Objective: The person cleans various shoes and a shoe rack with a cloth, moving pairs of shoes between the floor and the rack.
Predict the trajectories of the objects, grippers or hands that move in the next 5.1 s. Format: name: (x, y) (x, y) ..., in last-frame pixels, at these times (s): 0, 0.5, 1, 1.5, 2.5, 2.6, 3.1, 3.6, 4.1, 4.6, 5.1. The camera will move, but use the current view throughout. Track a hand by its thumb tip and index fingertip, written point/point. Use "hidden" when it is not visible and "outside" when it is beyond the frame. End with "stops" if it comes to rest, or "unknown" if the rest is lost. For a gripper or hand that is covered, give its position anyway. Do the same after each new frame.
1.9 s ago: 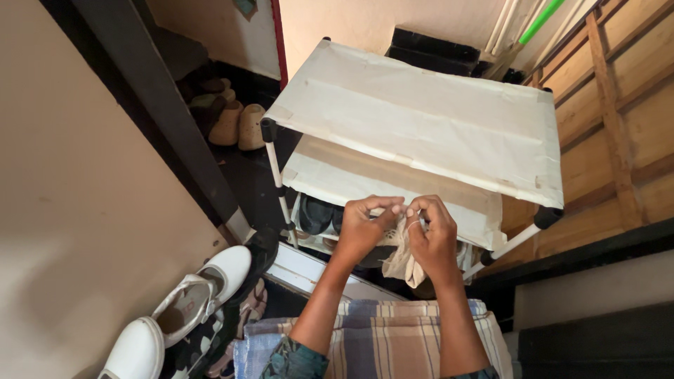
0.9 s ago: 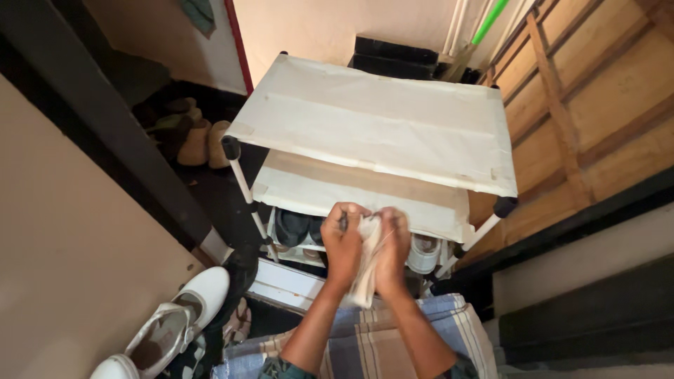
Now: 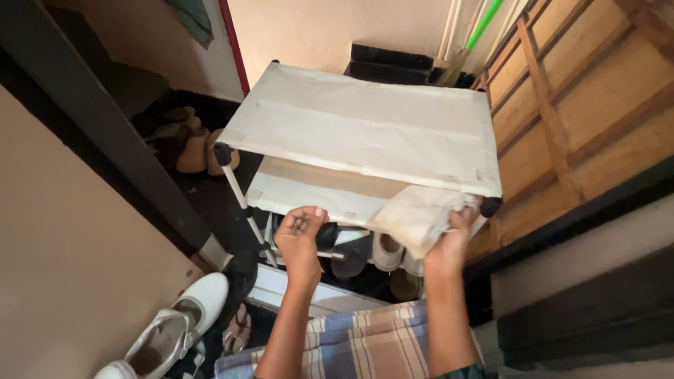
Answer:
cream cleaning cloth: (421, 216) (403, 216) (368, 208) (281, 182) (254, 197) (246, 194) (250, 199) (298, 211) (282, 200) (240, 191) (262, 225)
left hand: (318, 211)/(315, 211) (301, 208)/(300, 207) (232, 216)/(231, 212) (216, 221)/(211, 220) (208, 216)/(208, 214) (206, 216)/(207, 214) (201, 216)/(201, 214) (206, 216)/(205, 214) (205, 216)/(204, 215) stops
right hand: (447, 210)/(461, 183) (425, 209)/(432, 185) (391, 197)/(394, 170) (305, 161)/(301, 141) (266, 170)/(263, 149) (260, 171)/(256, 147) (262, 170)/(257, 141) (314, 182)/(312, 157) (298, 188)/(301, 169) (252, 157)/(249, 141) (266, 214)/(263, 200)

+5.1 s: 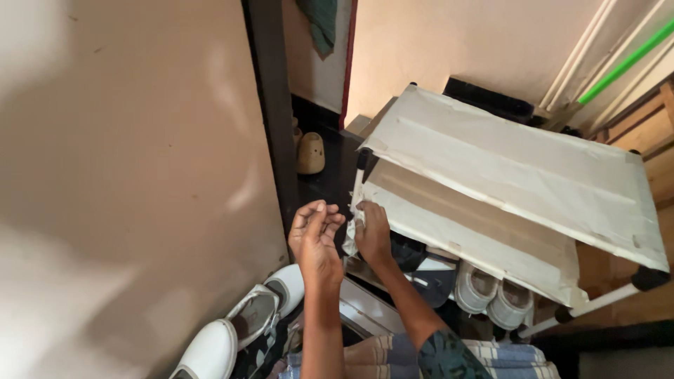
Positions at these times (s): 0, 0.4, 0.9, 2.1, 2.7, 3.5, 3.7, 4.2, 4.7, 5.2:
cream cleaning cloth: (353, 227) (348, 197) (348, 184) (361, 247) (449, 311) (447, 316) (446, 316) (445, 316) (445, 316) (456, 316)
left hand: (319, 205)/(319, 204) (318, 203)/(318, 202) (315, 203)/(317, 201) (326, 205)/(325, 203) (391, 232)/(392, 230) (434, 244)/(432, 233) (433, 245)/(432, 235) (436, 249)/(433, 245) (432, 247)/(431, 239) (436, 250)/(434, 243)
right hand: (358, 217)/(360, 203) (347, 186)/(367, 174) (354, 178)/(364, 165) (377, 244)/(369, 214) (443, 276)/(442, 275) (439, 293)/(444, 298) (439, 293)/(443, 296) (440, 294)/(442, 295) (435, 288)/(441, 290) (447, 284)/(451, 287)

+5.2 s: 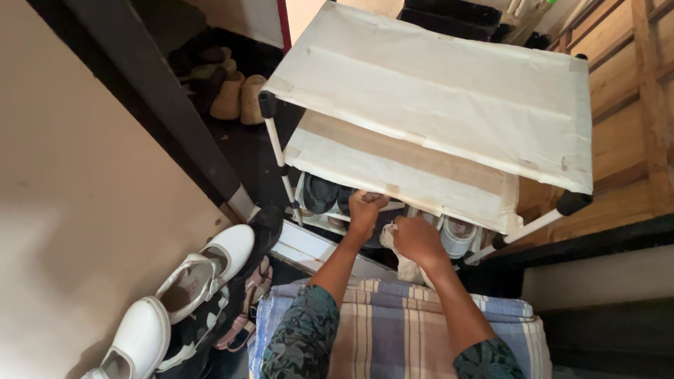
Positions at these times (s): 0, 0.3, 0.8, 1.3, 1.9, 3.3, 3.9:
cream cleaning cloth: (403, 261) (406, 262) (425, 265) (444, 269) (468, 256) (461, 247) (507, 244)
left hand: (388, 196)/(385, 190) (391, 196)/(389, 191) (385, 196)/(383, 186) (393, 197)/(392, 190) (434, 213)/(444, 202) (405, 191)/(399, 186) (408, 198)/(403, 197)
right hand: (394, 231)/(400, 233) (396, 231)/(403, 234) (416, 227)/(422, 228) (447, 231)/(452, 233) (496, 217)/(502, 220) (431, 224)/(438, 197) (535, 250)/(565, 240)

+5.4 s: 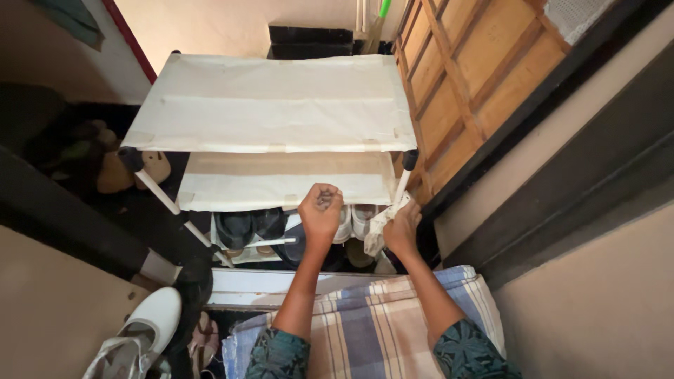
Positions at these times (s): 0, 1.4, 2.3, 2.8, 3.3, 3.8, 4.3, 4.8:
cream cleaning cloth: (381, 226) (390, 190) (404, 241) (361, 247) (343, 247) (353, 239) stops
left hand: (338, 193)/(335, 192) (298, 207)/(297, 204) (295, 195)/(295, 190) (272, 200)/(271, 195) (255, 208)/(247, 200) (238, 206)/(236, 203) (215, 203)/(228, 215) (236, 206)/(231, 205)
right hand: (393, 221)/(406, 199) (403, 176)/(404, 168) (411, 213)/(414, 210) (365, 224)/(363, 219) (350, 228)/(351, 221) (357, 213)/(358, 203) (352, 214)/(355, 205) (359, 218)/(359, 207)

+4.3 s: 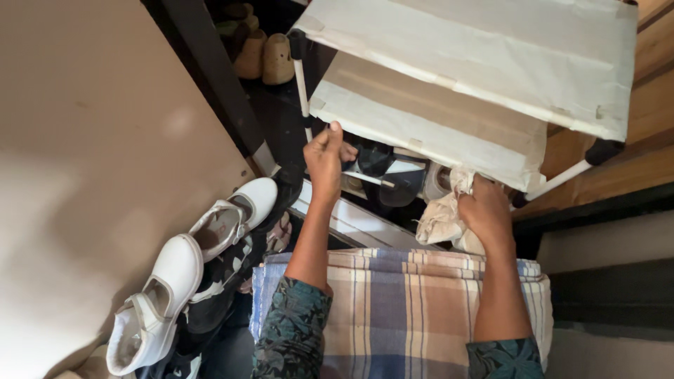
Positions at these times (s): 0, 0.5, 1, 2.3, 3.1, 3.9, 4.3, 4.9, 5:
cream cleaning cloth: (444, 217) (444, 219) (447, 221) (423, 210) (414, 214) (406, 220) (400, 216) (428, 217) (427, 214)
left hand: (342, 128)/(348, 143) (359, 138)/(355, 135) (357, 140)/(354, 145) (382, 152)/(391, 143) (405, 168)/(406, 152) (401, 171)/(402, 154) (396, 168)/(399, 155) (357, 164)/(355, 164) (358, 168)/(357, 167)
right hand: (462, 193)/(467, 185) (468, 200)/(469, 189) (466, 193)/(468, 185) (440, 185)/(429, 161) (417, 181)/(415, 178) (408, 193)/(410, 187) (403, 187)/(411, 180) (447, 166)/(450, 176) (443, 165)/(450, 175)

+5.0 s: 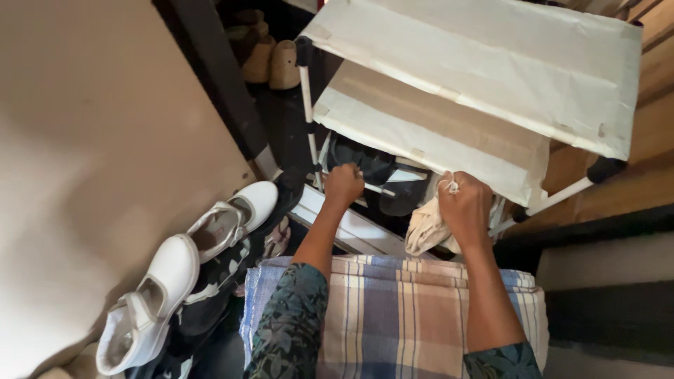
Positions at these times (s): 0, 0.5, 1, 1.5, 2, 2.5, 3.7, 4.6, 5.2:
cream cleaning cloth: (427, 225) (431, 231) (420, 236) (396, 236) (415, 228) (395, 201) (409, 222) (395, 266) (450, 269)
pair of dark grey lace-up shoes: (362, 160) (362, 160) (359, 155) (322, 208) hidden outside outside hidden hidden
left hand: (359, 175)/(357, 174) (367, 190)/(366, 172) (358, 180)/(356, 166) (330, 198)/(334, 182) (224, 258)/(219, 236) outside outside (241, 249)/(231, 245) (401, 195)/(393, 178)
right hand: (444, 176)/(451, 187) (435, 189)/(439, 185) (420, 188)/(425, 187) (395, 189)/(400, 185) (413, 186)/(420, 178) (373, 187)/(380, 181) (379, 196)/(391, 197) (377, 234)/(384, 229) (397, 261)/(393, 251)

